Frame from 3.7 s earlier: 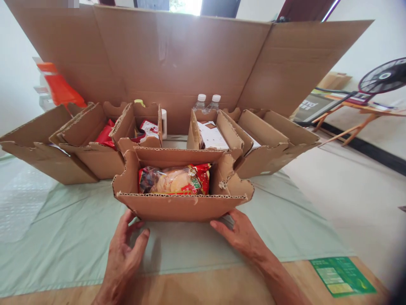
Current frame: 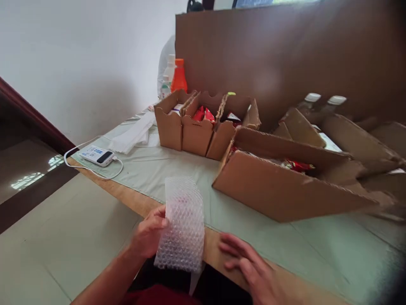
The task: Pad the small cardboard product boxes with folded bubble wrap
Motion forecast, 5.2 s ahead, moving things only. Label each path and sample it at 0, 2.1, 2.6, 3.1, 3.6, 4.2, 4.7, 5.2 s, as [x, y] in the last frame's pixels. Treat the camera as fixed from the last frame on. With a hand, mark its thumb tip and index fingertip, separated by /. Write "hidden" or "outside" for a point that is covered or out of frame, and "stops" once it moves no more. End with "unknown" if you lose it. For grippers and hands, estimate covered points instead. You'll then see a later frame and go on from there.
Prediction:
clear bubble wrap strip: [181, 225] [128, 126] [185, 260] [183, 230] [185, 209] [187, 203] [194, 201] [196, 206]
left hand: [171, 222]/[179, 218] [119, 116]/[127, 122] [168, 268]/[184, 258] [178, 268]/[184, 259] [151, 238]/[153, 224] [176, 245]/[184, 231] [176, 224]/[183, 212] [177, 228]/[186, 222]
right hand: [246, 256]/[229, 238] [195, 204]/[192, 201] [194, 198]/[191, 193] [222, 230]/[219, 208] [198, 234]/[193, 231] [205, 248]/[193, 237] [210, 241]/[205, 230] [204, 229]/[195, 222]

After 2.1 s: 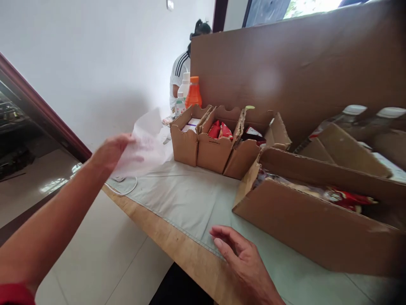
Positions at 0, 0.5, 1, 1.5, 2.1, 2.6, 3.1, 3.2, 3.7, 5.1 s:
clear bubble wrap strip: [143, 146] outside [200, 270] [202, 242] [203, 232] [212, 232] [214, 238] [213, 236] [212, 251] outside
left hand: [135, 137]/[142, 141] outside outside [163, 277]/[165, 256] [191, 287]/[200, 270] [191, 260]/[198, 244] [192, 265]/[203, 259] [196, 255]/[205, 248] [202, 282]/[201, 253] outside/[238, 284]
right hand: [213, 237]/[208, 231] [213, 232]/[208, 223] [250, 277]/[242, 243] [218, 279]/[211, 272] [227, 299]/[212, 280] [235, 292]/[228, 277] [226, 272]/[213, 260] [228, 273]/[219, 255] [220, 273]/[215, 260] outside

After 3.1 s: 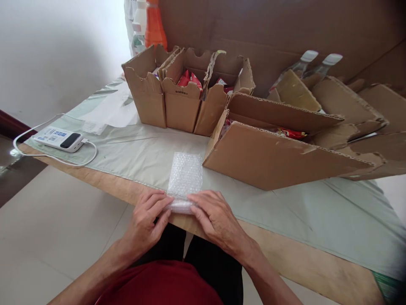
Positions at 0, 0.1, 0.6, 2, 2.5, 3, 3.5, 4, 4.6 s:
cardboard box with red and clear snack bag: [282, 146] [282, 146] [282, 146] [282, 146] [282, 146] [268, 157] [266, 154] [265, 151] [221, 120]
clear bubble wrap strip: [185, 184] [184, 183] [182, 193] [209, 228] outside [300, 169] [291, 170] hidden hidden
left hand: [166, 209]/[175, 201] [169, 200]/[177, 194] [173, 217]/[174, 197] [202, 232]/[204, 212] [249, 158]/[280, 124] [233, 159]/[249, 162] [237, 154]/[254, 154] [227, 154]/[217, 124] [192, 161]/[176, 122]
right hand: [194, 206]/[184, 201] [196, 206]/[189, 196] [189, 208]/[185, 200] [219, 239]/[215, 228] outside [321, 162]/[317, 171] [307, 164]/[302, 171] [314, 187]/[308, 176] [299, 189]/[284, 174]

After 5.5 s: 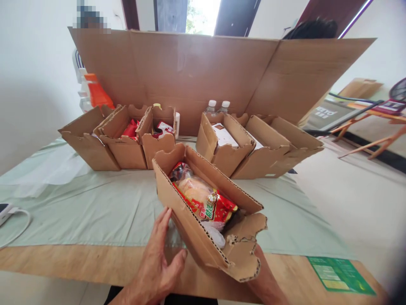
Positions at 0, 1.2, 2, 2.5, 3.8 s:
cardboard box with red and clear snack bag: [202, 212] [189, 143] stops
cardboard box with maroon and white pouch: [159, 136] [159, 136] [159, 136] [152, 134] [207, 190]
left hand: [178, 245]/[171, 210] [177, 186]/[173, 172] [193, 224]/[197, 203] [173, 283]/[181, 259] [168, 218]/[164, 193]
right hand: [223, 239]/[225, 239] [202, 203]/[197, 192] [200, 202]/[196, 195] [161, 139]/[159, 139] [226, 213]/[230, 188]

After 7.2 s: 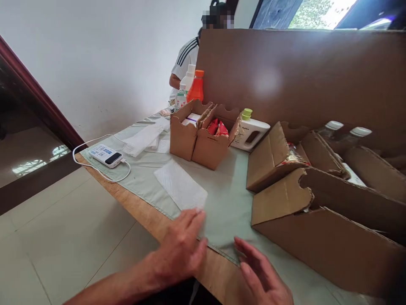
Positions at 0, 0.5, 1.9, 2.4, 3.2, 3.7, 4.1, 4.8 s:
clear bubble wrap sheet: [181, 185] [208, 223] outside [139, 140] [145, 147] stops
clear bubble wrap strip: hidden hidden [198, 191] [198, 191] [196, 191] [224, 246] [219, 247] [246, 294]
left hand: [202, 239]/[210, 213] [162, 179]/[166, 172] outside [137, 125]/[137, 127] [173, 187]/[177, 184] [196, 203]/[199, 199] [200, 208]/[198, 206] [237, 243]/[223, 238]
right hand: [243, 259]/[237, 240] [237, 232]/[235, 222] unknown

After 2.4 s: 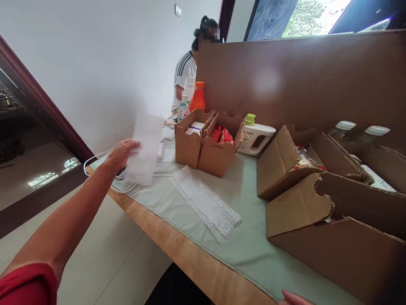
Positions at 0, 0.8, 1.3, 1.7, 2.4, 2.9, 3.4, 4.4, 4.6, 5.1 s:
clear bubble wrap sheet: [145, 151] [151, 158] stops
clear bubble wrap strip: [205, 202] [204, 200] [239, 262] [233, 263] outside [229, 271] [222, 269] [236, 256] [238, 259] [236, 251]
left hand: [142, 138]/[142, 139] [179, 198]/[184, 194] [205, 214]/[208, 209] [209, 220]/[207, 217] [252, 259]/[237, 254] [205, 262]/[199, 237] [197, 300]/[203, 281] [215, 264]/[215, 255] [216, 260]/[219, 248] [213, 283]/[226, 276]

